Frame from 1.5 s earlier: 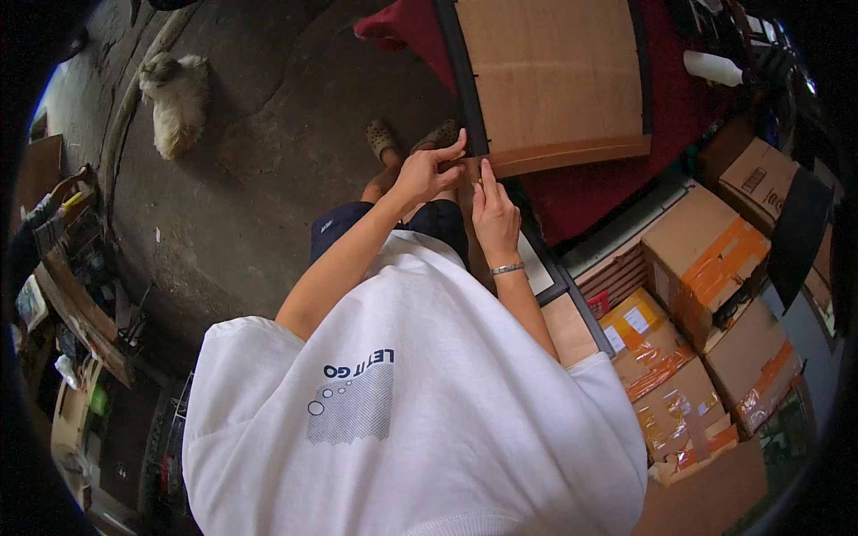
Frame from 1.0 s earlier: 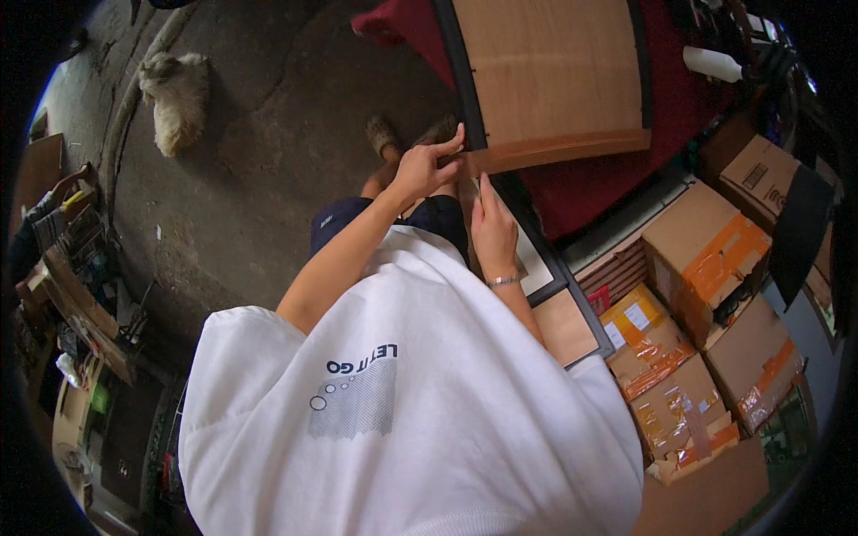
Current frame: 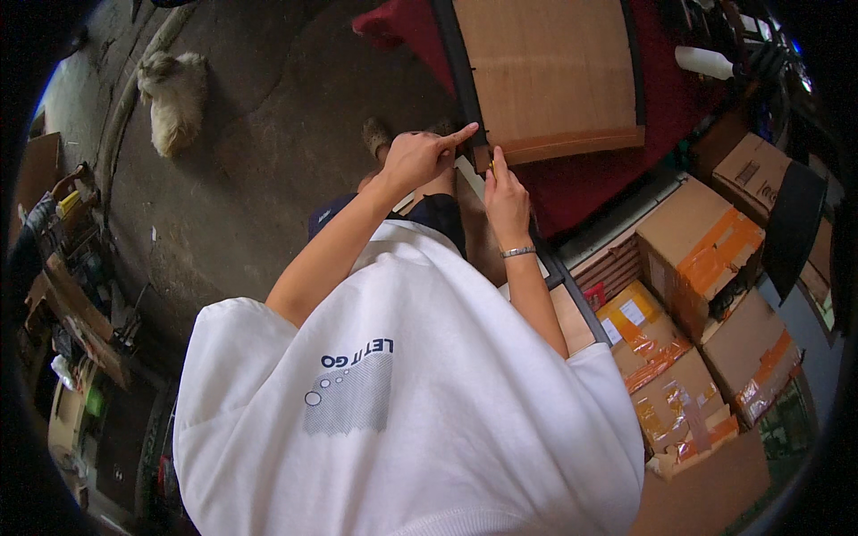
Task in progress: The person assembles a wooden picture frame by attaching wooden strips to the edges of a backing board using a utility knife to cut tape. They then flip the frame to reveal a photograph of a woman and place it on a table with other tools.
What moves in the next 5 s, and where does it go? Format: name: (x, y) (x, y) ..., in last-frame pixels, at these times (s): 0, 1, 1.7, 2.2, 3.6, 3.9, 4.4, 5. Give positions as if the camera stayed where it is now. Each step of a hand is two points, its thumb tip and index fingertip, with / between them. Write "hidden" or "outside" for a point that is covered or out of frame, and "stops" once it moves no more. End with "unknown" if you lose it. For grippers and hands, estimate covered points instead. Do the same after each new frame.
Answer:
roll of brown tape: (437, 158) (515, 7) stops
yellow utility knife: (493, 166) (637, 142) (628, 143) (619, 82) (612, 40) stops
left hand: (450, 153)/(476, 126) (524, 119)/(545, 91) (558, 141)/(557, 128) (533, 119)/(533, 108) (484, 87)/(503, 63) (484, 87)/(506, 62) (491, 89)/(507, 59) (539, 142)/(556, 100)
right hand: (489, 177)/(501, 151) (619, 137)/(630, 138) (612, 154)/(621, 142) (613, 99)/(625, 82) (538, 153)/(539, 155) (463, 168)/(464, 161) (593, 159)/(600, 140) (624, 146)/(632, 149)

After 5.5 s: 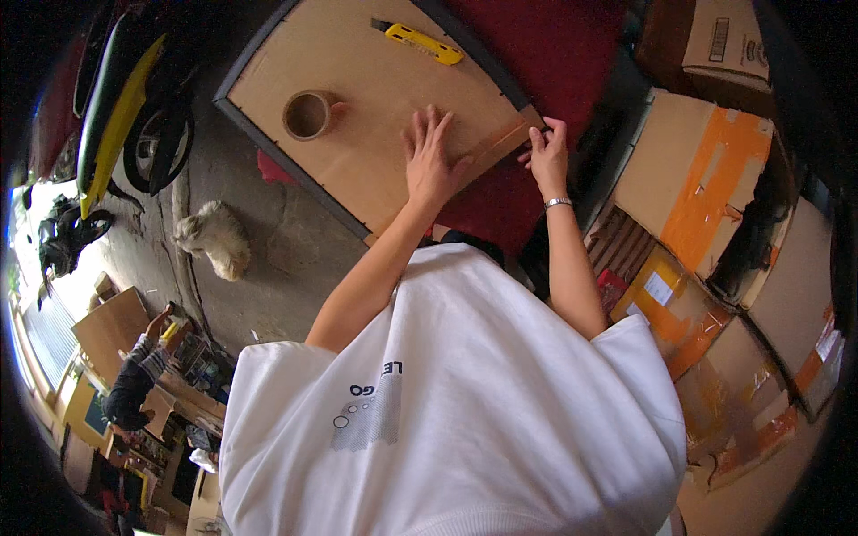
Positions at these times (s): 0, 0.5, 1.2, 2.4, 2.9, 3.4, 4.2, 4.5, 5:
black picture frame with plywood backing: (379, 105) (379, 105) (379, 105) (379, 105) (370, 107) (367, 102) (381, 116) (366, 137) (366, 137)
roll of brown tape: (310, 115) (310, 115) (310, 115) (310, 115) (310, 115) (310, 115) (310, 115) (310, 115) (339, 206)
left hand: (467, 162)/(447, 116) (509, 122)/(478, 68) (430, 191)/(426, 126) (391, 219)/(376, 219) (386, 221)/(373, 226) (356, 205)/(352, 207) (282, 169)/(269, 157) (322, 130)/(321, 96) (325, 201)/(339, 200)
right hand: (529, 127)/(541, 121) (527, 127)/(539, 121) (534, 121)/(546, 115) (406, 204)/(414, 187) (450, 159)/(529, 139) (485, 99)/(530, 82) (460, 220)/(464, 221) (463, 146)/(473, 140) (364, 248)/(381, 223)

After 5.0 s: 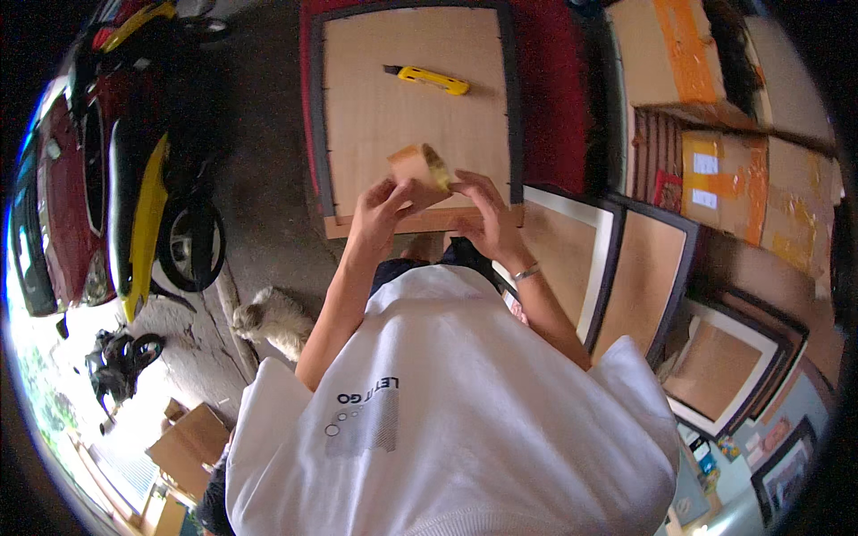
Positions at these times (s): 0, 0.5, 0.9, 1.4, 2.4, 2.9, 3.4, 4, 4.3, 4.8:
roll of brown tape: (420, 174) (410, 211) (371, 154) stops
yellow utility knife: (429, 79) (419, 75) (543, 176) (521, 219) (529, 232) (535, 212) (492, 166) (494, 158) (461, 196) (446, 138)
left hand: (403, 178)/(413, 180) (416, 221)/(406, 219) (388, 176)/(379, 162) (376, 244)/(376, 245) (382, 227)/(390, 226) (384, 225)/(391, 225) (387, 227)/(396, 229) (377, 238)/(380, 239) (437, 193)/(433, 175) (328, 225)/(341, 228)
right hand: (456, 209)/(461, 184) (411, 81)/(424, 59) (529, 173)/(537, 164) (516, 218)/(523, 211) (521, 202)/(526, 206) (522, 204)/(531, 200) (477, 163)/(488, 163) (474, 140)/(480, 147) (450, 171)/(453, 185) (432, 138)/(448, 134)

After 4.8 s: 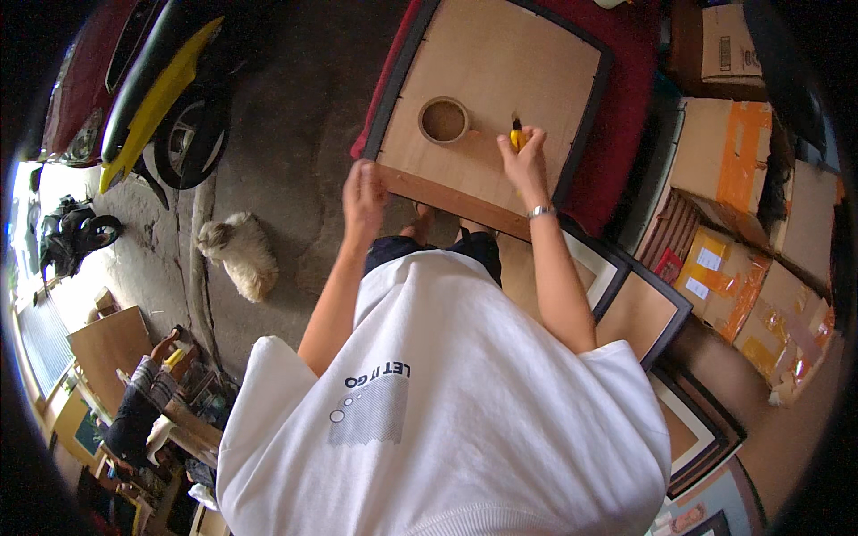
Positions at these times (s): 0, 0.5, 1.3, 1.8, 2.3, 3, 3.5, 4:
roll of brown tape: (444, 121) (444, 121) (497, 173) (544, 193) (537, 277) (556, 242) (562, 235) (551, 228)
yellow utility knife: (516, 138) (526, 108) stops
left hand: (368, 166)/(378, 175) (278, 215)/(259, 205) (484, 176)/(480, 171) (549, 162)/(545, 155) (596, 67)/(591, 64) (596, 45)/(586, 39) (598, 47)/(586, 36) (592, 57)/(605, 49)
right hand: (501, 133)/(515, 136) (508, 125)/(515, 119) (481, 203)/(507, 168) (514, 219)/(532, 200) (513, 268)/(522, 271) (532, 236)/(541, 236) (538, 231)/(541, 232) (529, 222)/(531, 226)

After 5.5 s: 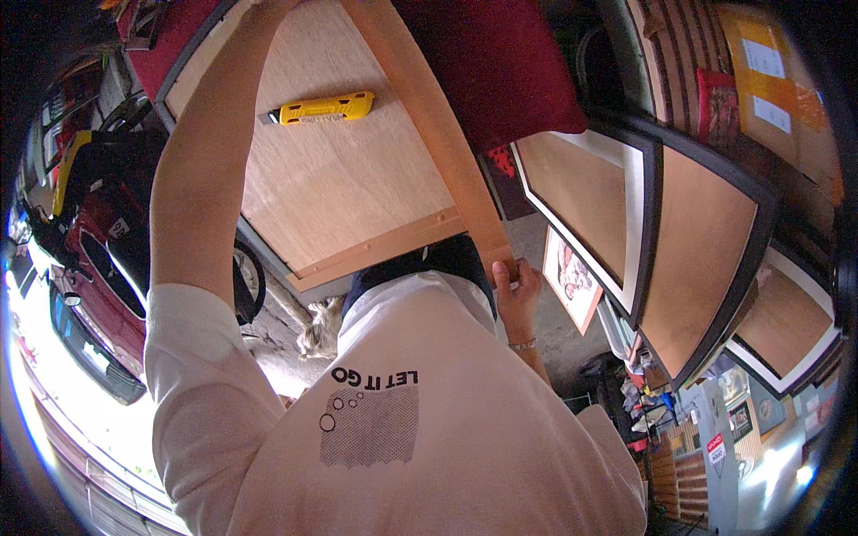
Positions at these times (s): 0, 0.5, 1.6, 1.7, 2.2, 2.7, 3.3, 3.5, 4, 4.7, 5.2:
black picture frame with plywood backing: (335, 134) (335, 134) (335, 134) (317, 114) (314, 108) (316, 111) (312, 129) (308, 129) (291, 128) (279, 139) (279, 139)
roll of brown tape: (505, 272) (505, 267) (479, 221) (455, 235) (445, 237) (455, 231) (486, 224) (478, 220) (459, 235) (449, 224) (446, 229)
yellow utility knife: (319, 109) (319, 109) (319, 109) (319, 109) (319, 109) (319, 109) (319, 109) (319, 109) (319, 109) (419, 206) (446, 211)
left hand: outside outside (456, 227)/(470, 219) (432, 213)/(451, 207) (407, 223)/(423, 216) (411, 214)/(423, 208) (452, 202)/(441, 193) (461, 194)/(439, 189) (434, 216)/(423, 208) (444, 213)/(404, 216) (442, 230)/(409, 209)
right hand: (493, 263)/(506, 271) (492, 258)/(504, 264) (476, 177)/(500, 175) (454, 125)/(482, 120) outside outside (471, 201)/(496, 192) (444, 151)/(474, 139) outside (416, 223)/(390, 204) (451, 226)/(423, 211)

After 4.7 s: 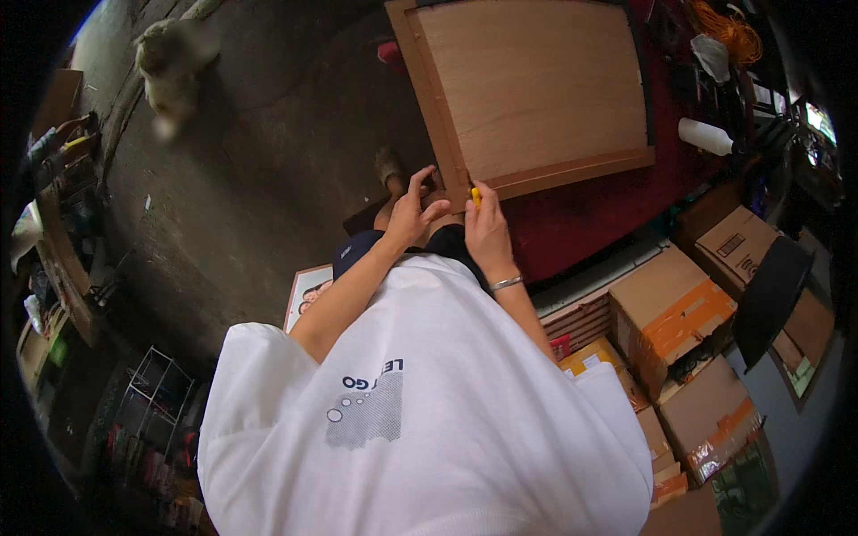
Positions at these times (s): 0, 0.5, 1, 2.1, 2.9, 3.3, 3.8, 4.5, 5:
roll of brown tape: (434, 208) (429, 205) (429, 205) (417, 209) (427, 218) (428, 216) (407, 206) (478, 86) (475, 90)
yellow utility knife: (476, 196) (453, 208) (455, 213) (477, 231) (480, 234) (541, 193) (483, 205) (638, 182) (644, 157)
left hand: (446, 204)/(430, 166) (427, 203)/(440, 171) (426, 202)/(439, 168) (420, 208)/(439, 175) (431, 222)/(457, 193) (428, 217)/(458, 181) (412, 199)/(432, 166) (475, 126)/(515, 95) (538, 182)/(545, 159)
right hand: (470, 198)/(482, 176) (449, 216)/(459, 192) (450, 219)/(460, 195) (471, 235)/(483, 210) (478, 236)/(487, 213) (534, 191)/(543, 172) (480, 210)/(489, 186) (630, 181)/(639, 171) (642, 161)/(648, 151)

